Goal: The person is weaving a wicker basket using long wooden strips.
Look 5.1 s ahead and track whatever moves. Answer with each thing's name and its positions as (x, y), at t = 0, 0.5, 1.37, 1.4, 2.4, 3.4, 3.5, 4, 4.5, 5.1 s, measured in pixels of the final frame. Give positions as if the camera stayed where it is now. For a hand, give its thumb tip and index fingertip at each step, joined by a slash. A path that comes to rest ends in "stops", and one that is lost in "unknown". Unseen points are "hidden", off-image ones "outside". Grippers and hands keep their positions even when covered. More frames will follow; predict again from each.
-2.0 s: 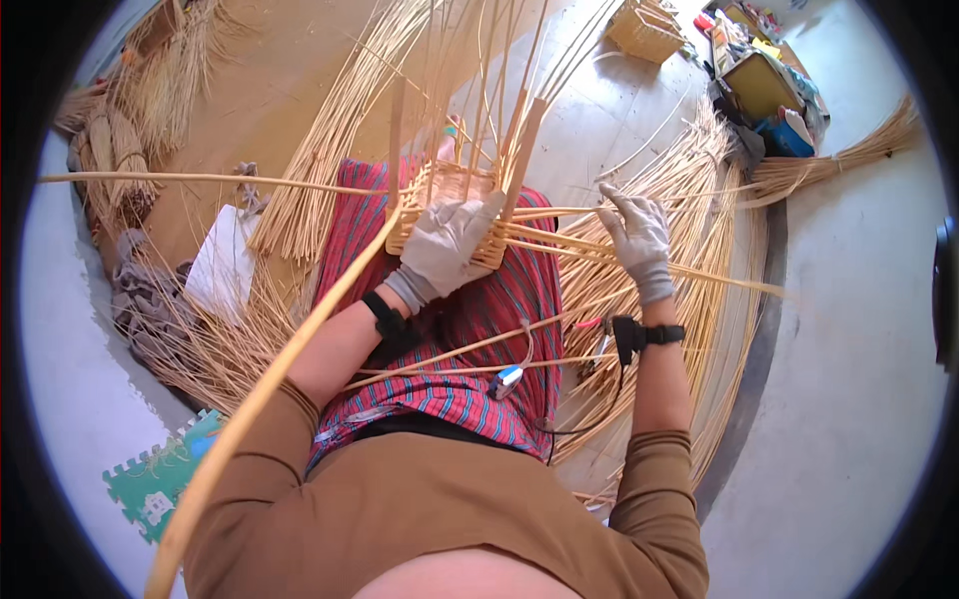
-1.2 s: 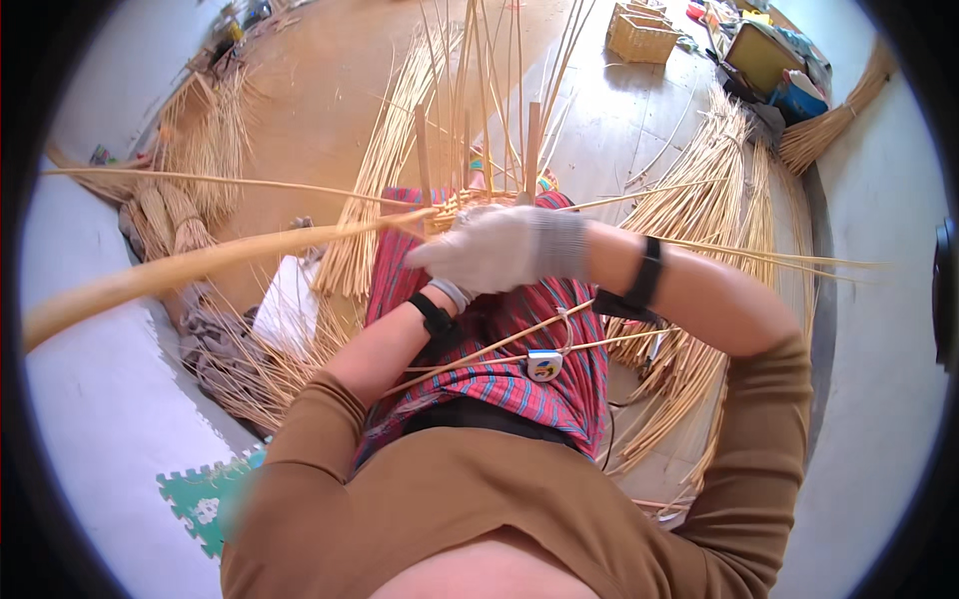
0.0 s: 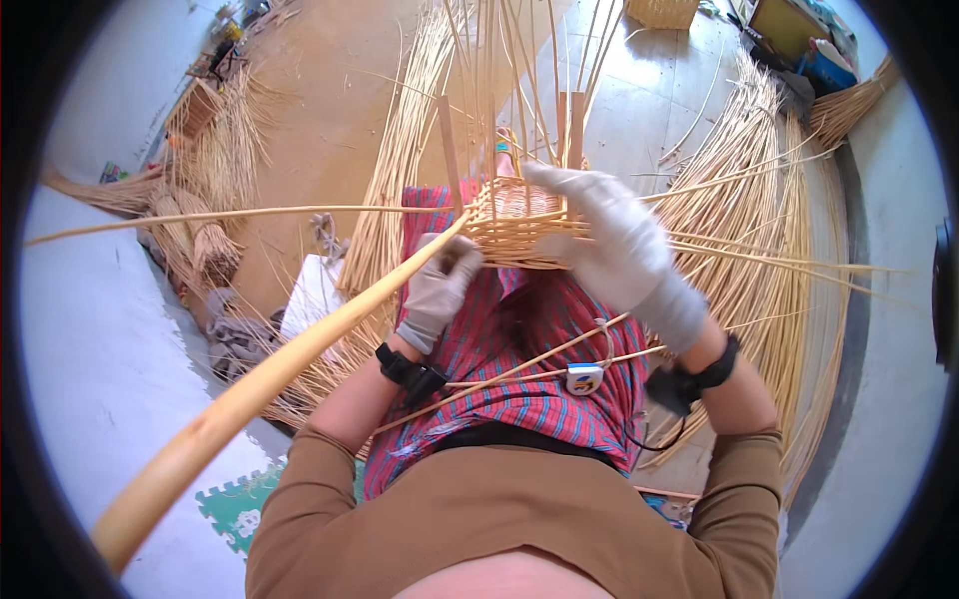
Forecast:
left hand: (481, 265)/(467, 235) (492, 247)/(482, 225) (517, 221)/(509, 225) (516, 220)/(506, 225) (505, 243)/(497, 216) (498, 229)/(491, 222) (507, 235)/(495, 219) (505, 230)/(496, 226) (513, 211)/(494, 215) (552, 222)/(553, 225)
right hand: (545, 242)/(536, 179) (607, 176)/(611, 160) (526, 122)/(521, 97) (505, 107)/(494, 76) (659, 235)/(635, 247) (592, 219)/(590, 215) (583, 209)/(585, 207) (487, 140)/(502, 71) (612, 226)/(606, 214) (634, 173)/(644, 142)

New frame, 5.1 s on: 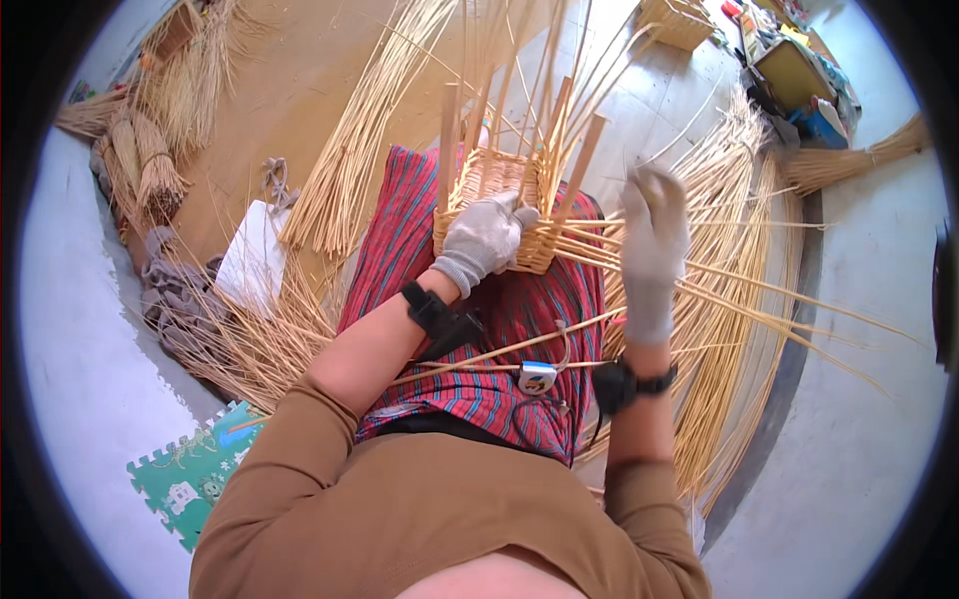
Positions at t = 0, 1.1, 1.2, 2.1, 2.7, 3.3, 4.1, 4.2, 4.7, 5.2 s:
partly woven wicker basket: (498, 207) (488, 205) (481, 191) (502, 205) (592, 173) (520, 150) (495, 186) (486, 183) (489, 183) (481, 175)
left hand: (528, 213)/(526, 215) (541, 261)/(552, 199) (493, 219)/(497, 182) (409, 161)/(425, 160) (386, 112)/(374, 80) (497, 193)/(520, 167) (461, 219)/(459, 189) (458, 213)/(456, 185) (479, 223)/(473, 182) (499, 243)/(490, 165)
right hand: (630, 186)/(648, 158) (451, 271)/(433, 252) (477, 244)/(481, 195) (559, 196)/(583, 191) (884, 157)/(852, 118) (575, 152)/(589, 129) (488, 224)/(527, 192) (484, 220)/(523, 191) (529, 209)/(554, 172) (458, 60)/(471, 3)

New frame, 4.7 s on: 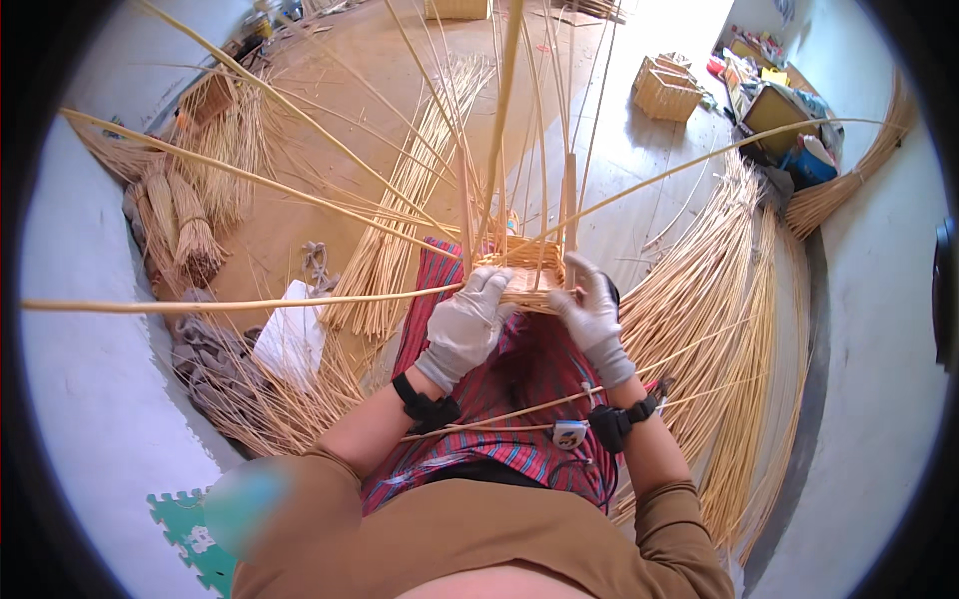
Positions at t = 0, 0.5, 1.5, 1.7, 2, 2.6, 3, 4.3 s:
long wicker strip: (524, 410) (524, 410) (524, 410) (524, 410) (524, 410) (518, 344) (622, 314) (573, 224)
left hand: (512, 307)/(505, 272) (530, 322)/(520, 257) (566, 332)/(551, 297) (566, 322)/(551, 305) (564, 323)/(553, 306) (508, 363)/(507, 357) (486, 343)/(486, 342) (554, 296)/(542, 303)
right hand: (553, 292)/(571, 258) (487, 167)/(494, 115) (577, 212)/(558, 241) (585, 212)/(569, 246) (595, 220)/(574, 251) (562, 368)/(544, 377) (673, 302)/(677, 289) (567, 203)/(564, 165)

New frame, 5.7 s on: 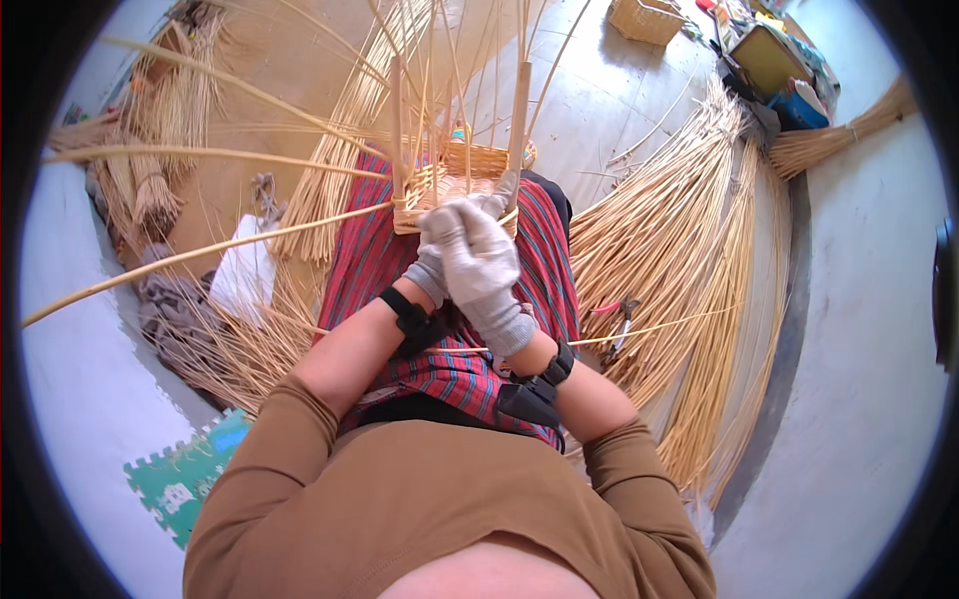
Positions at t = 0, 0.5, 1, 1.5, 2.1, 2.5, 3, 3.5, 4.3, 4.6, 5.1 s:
partly woven wicker basket: (456, 189) (489, 186) (490, 185) (476, 182) (482, 189) (474, 189) (474, 189) (477, 184) (472, 184) (470, 188) (481, 187)
long wicker strip: (479, 350) (479, 350) (479, 350) (479, 350) (475, 347) (509, 252) (600, 192) (602, 230) (598, 248) (599, 263) (565, 130)
left hand: (507, 219)/(520, 194) (472, 184)/(463, 159) (539, 81)/(543, 95) (510, 255)/(522, 215) (433, 351)/(433, 338) (452, 271)/(461, 265) (427, 249)/(428, 265) (405, 219)/(402, 195) (501, 219)/(450, 178) (497, 201)/(446, 177) (478, 199)/(474, 210)
right hand: (468, 215)/(466, 205) (497, 212)/(516, 198) (512, 183)/(526, 178) (521, 185)/(530, 178) (532, 187)/(555, 174) (498, 275)/(490, 258) (640, 198)/(640, 195) (620, 227)/(623, 231) (605, 246)/(611, 249) (600, 252)/(607, 259) (578, 145)/(580, 150)

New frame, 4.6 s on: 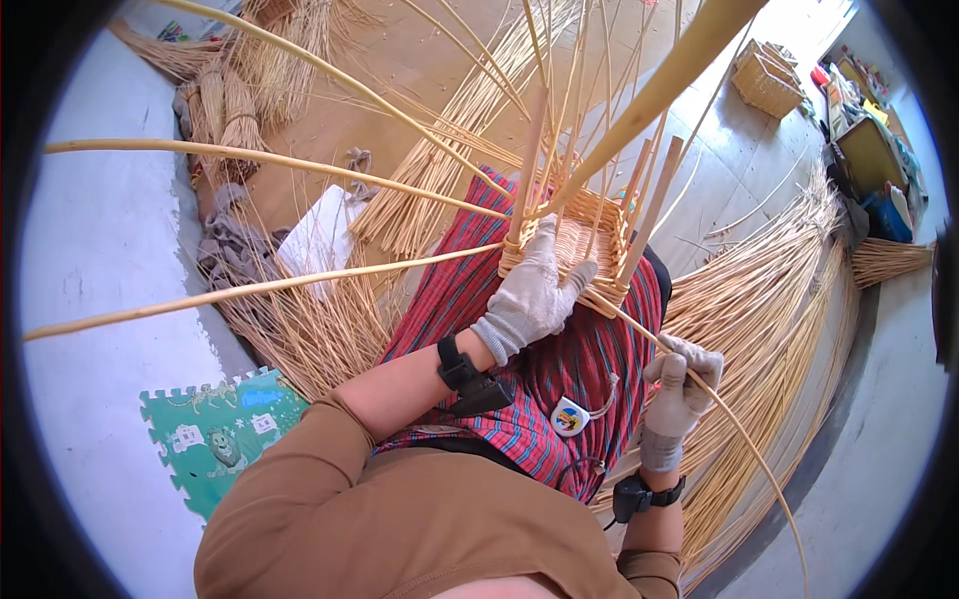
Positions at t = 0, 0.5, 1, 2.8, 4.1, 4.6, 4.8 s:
long wicker strip: (677, 362) (677, 209) (697, 130) (720, 329) (796, 384) (807, 380) (797, 374)
left hand: (593, 268)/(545, 225) (573, 257)/(565, 266) (568, 247)/(557, 258) (503, 287)/(549, 251) (558, 265)/(540, 226) (555, 259)/(534, 226) (562, 251)/(542, 223)
right hand: (681, 353)/(685, 359) (686, 229)/(686, 233) (686, 200)/(685, 175) (518, 408)/(507, 376) (609, 217)/(606, 195) (579, 116)/(600, 86) (581, 133)/(574, 110)

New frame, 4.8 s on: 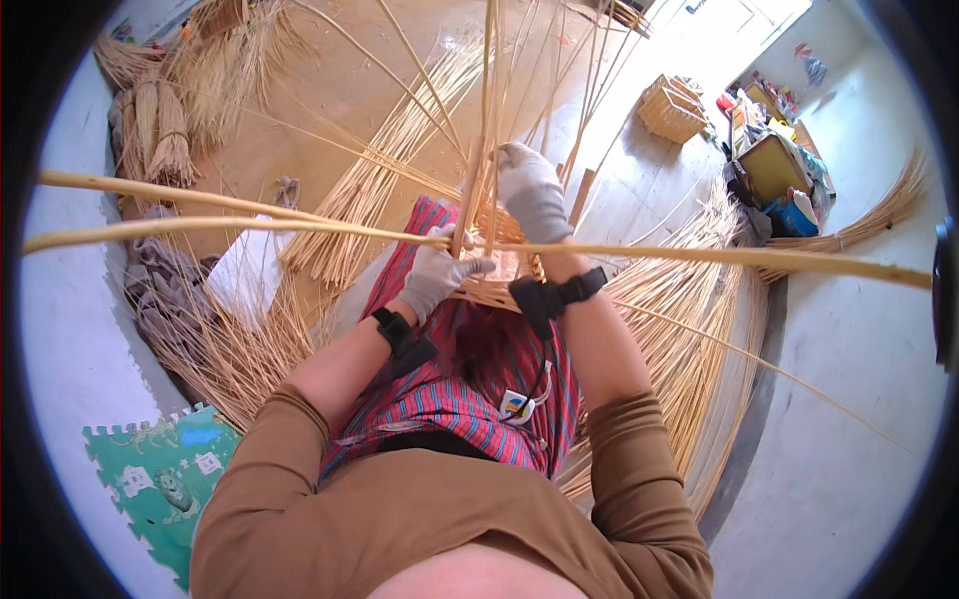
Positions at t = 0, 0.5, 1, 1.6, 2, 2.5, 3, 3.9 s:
long wicker strip: (712, 337) (720, 332) (708, 332) (690, 329) (691, 327) (700, 340) (665, 315) (650, 314)
left hand: (491, 265)/(470, 243) (484, 260)/(462, 236) (484, 257)/(465, 237) (480, 250)/(464, 240) (527, 270)/(522, 276) (523, 287)/(514, 279) (444, 293)/(440, 248) (430, 300)/(426, 274)
right hand: (509, 161)/(503, 142) (492, 158)/(487, 141) (536, 204)/(546, 201) (601, 290)/(608, 285) (610, 269)/(624, 263) (596, 268)/(608, 264) (486, 168)/(471, 187) (513, 205)/(473, 217)

